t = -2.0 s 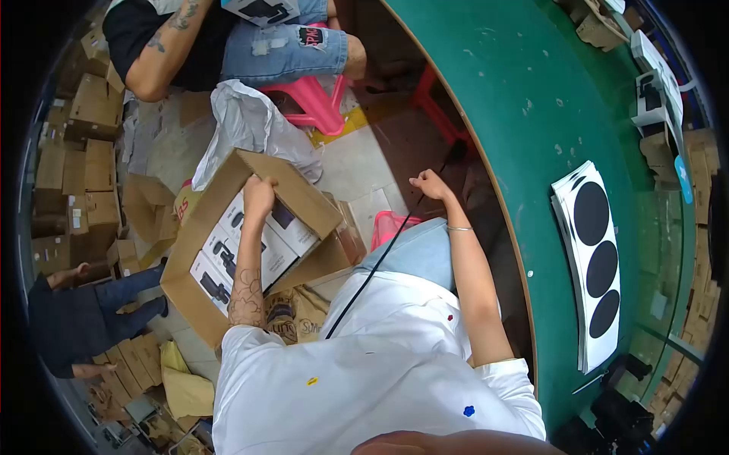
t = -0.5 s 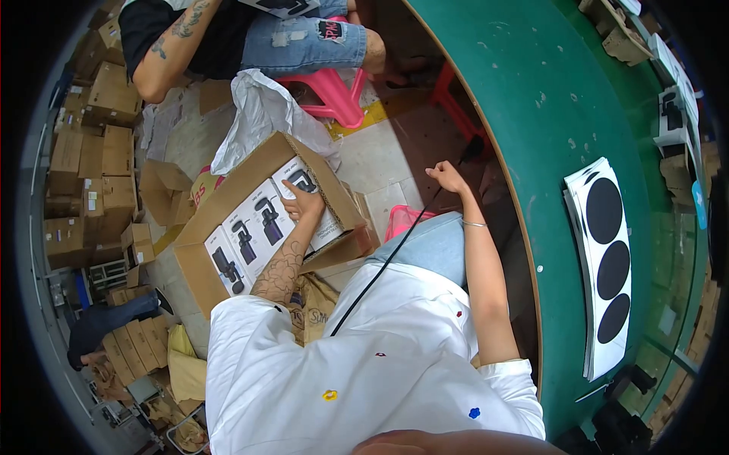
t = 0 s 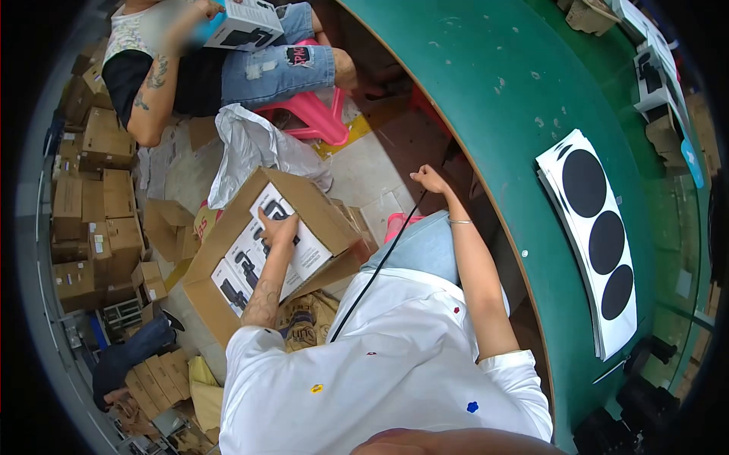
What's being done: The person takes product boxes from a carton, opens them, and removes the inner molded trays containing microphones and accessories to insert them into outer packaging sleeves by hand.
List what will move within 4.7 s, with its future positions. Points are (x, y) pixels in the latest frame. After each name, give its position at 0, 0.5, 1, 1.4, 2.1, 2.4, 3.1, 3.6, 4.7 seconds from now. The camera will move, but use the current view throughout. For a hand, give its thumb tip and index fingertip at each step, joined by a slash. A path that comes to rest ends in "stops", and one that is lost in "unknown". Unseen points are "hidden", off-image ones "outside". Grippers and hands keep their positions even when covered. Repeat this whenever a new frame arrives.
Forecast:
closed white and teal microphone box: (289, 231) (230, 232) (272, 192) (341, 179) (355, 163) (411, 127) (523, 121) (535, 121) (537, 130)
left hand: (301, 212)/(257, 209) (200, 263)/(178, 241) (204, 227)/(224, 198) (259, 207)/(299, 166) (280, 202)/(315, 157) (319, 156)/(356, 121) (481, 110)/(473, 54) (489, 182)/(530, 147) (506, 175)/(557, 145)
right hand: (410, 174)/(420, 179) (408, 177)/(419, 179) (383, 182)/(389, 165) (379, 247)/(458, 169) (417, 256)/(495, 183) (447, 266)/(541, 193) (499, 200)/(578, 201) (504, 189)/(578, 197) (497, 193)/(586, 194)

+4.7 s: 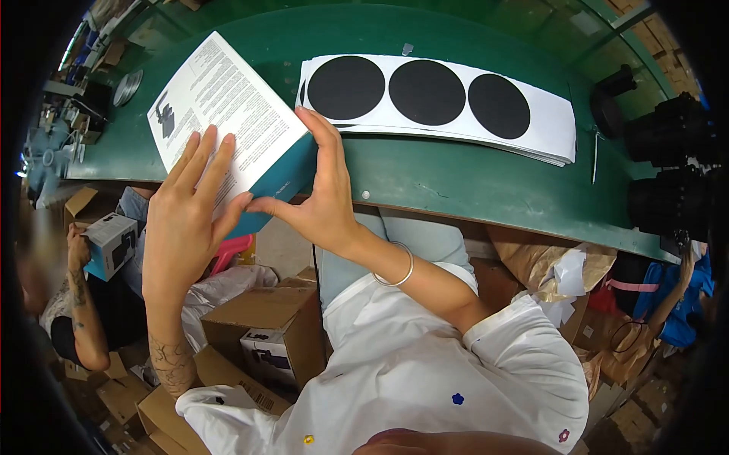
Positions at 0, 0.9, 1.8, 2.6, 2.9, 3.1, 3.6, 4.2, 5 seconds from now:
closed white and teal microphone box: (231, 134) (226, 139) (195, 135) (170, 154) (167, 160) (170, 149) (200, 116) (187, 108) (186, 102)
left hand: (236, 195)/(229, 135) (184, 164)/(191, 116) (114, 127)/(143, 83) (170, 174)/(175, 156) (160, 179)/(169, 164) (162, 179)/(169, 161) (170, 174)/(179, 162) (178, 170)/(178, 144) (214, 164)/(199, 126)
right hand: (256, 207)/(303, 113) (243, 169)/(267, 89) (225, 145)/(253, 68) (204, 165)/(194, 138) (208, 161)/(197, 139) (213, 160)/(198, 137) (695, 266)/(707, 217) (230, 157)/(246, 72) (235, 152)/(243, 80)

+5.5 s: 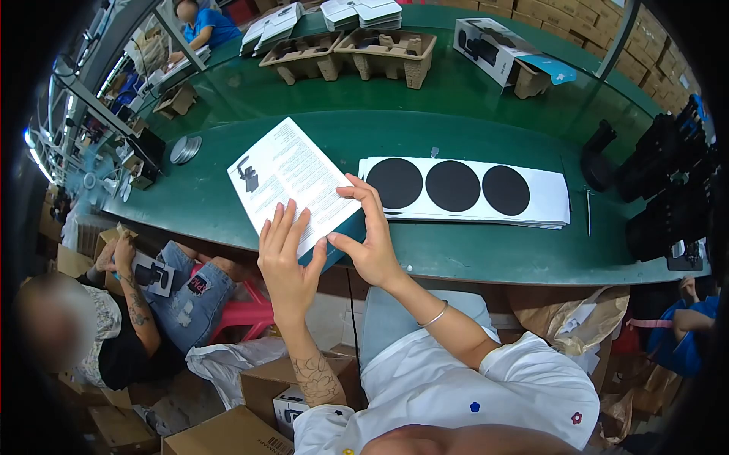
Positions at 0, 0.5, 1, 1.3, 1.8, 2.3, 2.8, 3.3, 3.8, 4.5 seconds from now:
left hand: (314, 241)/(305, 212) (315, 240)/(307, 211) (317, 239)/(307, 210) (318, 241)/(304, 211) (326, 236)/(303, 213) (325, 234)/(305, 211) (323, 234)/(305, 211) (324, 232)/(305, 208) stops
right hand: (334, 237)/(342, 191) (337, 232)/(348, 190) (343, 227)/(345, 193) (335, 230)/(349, 175) stops

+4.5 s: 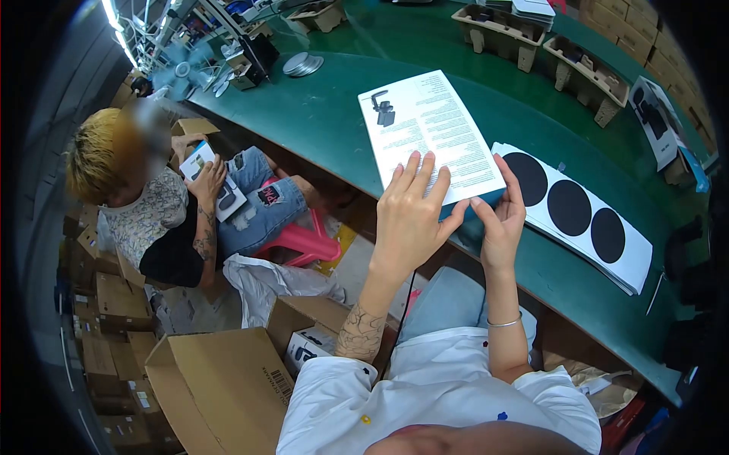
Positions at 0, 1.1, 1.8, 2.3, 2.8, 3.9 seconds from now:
closed white and teal microphone box: (432, 148) (431, 145) (449, 145) (457, 155) stops
left hand: (460, 202)/(443, 170) (460, 199)/(442, 169) (458, 200)/(448, 169) (453, 206)/(449, 169) (445, 199)/(451, 169) (444, 202)/(450, 172)
right hand: (472, 201)/(492, 158) (473, 199)/(491, 157) (479, 198)/(496, 158) (506, 233)/(535, 198) (516, 416)/(458, 433) (450, 270)/(491, 238)

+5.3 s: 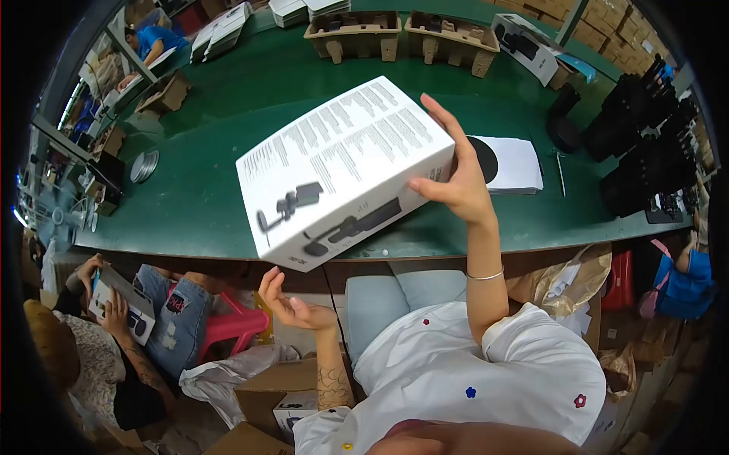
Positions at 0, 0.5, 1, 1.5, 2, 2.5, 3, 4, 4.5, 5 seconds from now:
closed white and teal microphone box: (344, 174) (354, 168) (360, 154) (399, 146) (401, 147) (400, 148) (395, 149) (386, 147) (383, 146) (381, 144)
white and teal microphone box with torn lid: (122, 304) (122, 304) (122, 304) (122, 304) (122, 304) (122, 304) (122, 304) (122, 304) (122, 304) (183, 165)
left hand: (292, 297)/(281, 273) (278, 276)/(257, 228) (230, 278)/(267, 216) (285, 281)/(303, 212) (297, 266)/(309, 217) (319, 259)/(315, 221) (340, 244)/(315, 220) (359, 234)/(333, 213) (226, 229)/(176, 232) (189, 201)/(140, 183)
right hand: (411, 180)/(430, 99) (444, 149)/(466, 126) (405, 117)/(423, 96) (422, 89)/(421, 85) (423, 94)/(431, 94) (428, 99)/(429, 99) (424, 102)/(413, 96) (424, 99)/(404, 93) stops

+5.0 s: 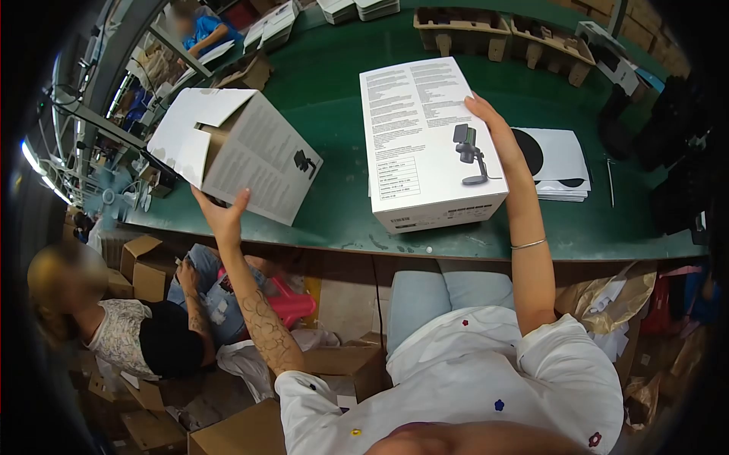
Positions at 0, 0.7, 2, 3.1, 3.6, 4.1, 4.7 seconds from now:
closed white and teal microphone box: (432, 144) (405, 145) (242, 157) stops
white and teal microphone box with torn lid: (243, 156) (222, 271) (288, 259) (366, 217) (367, 223) (364, 223) (387, 224)
left hand: (248, 189)/(201, 170) (241, 318)/(201, 311) (336, 307)/(249, 318) (374, 280)/(360, 270) (380, 291)/(375, 262) (305, 306)/(321, 179) (314, 294)/(344, 175)
right hand: (469, 99)/(457, 96) (447, 146)/(448, 113) (391, 275)/(366, 247) (445, 235)/(432, 197) (431, 240)/(418, 206) (437, 235)/(422, 203) (420, 228)/(406, 200)

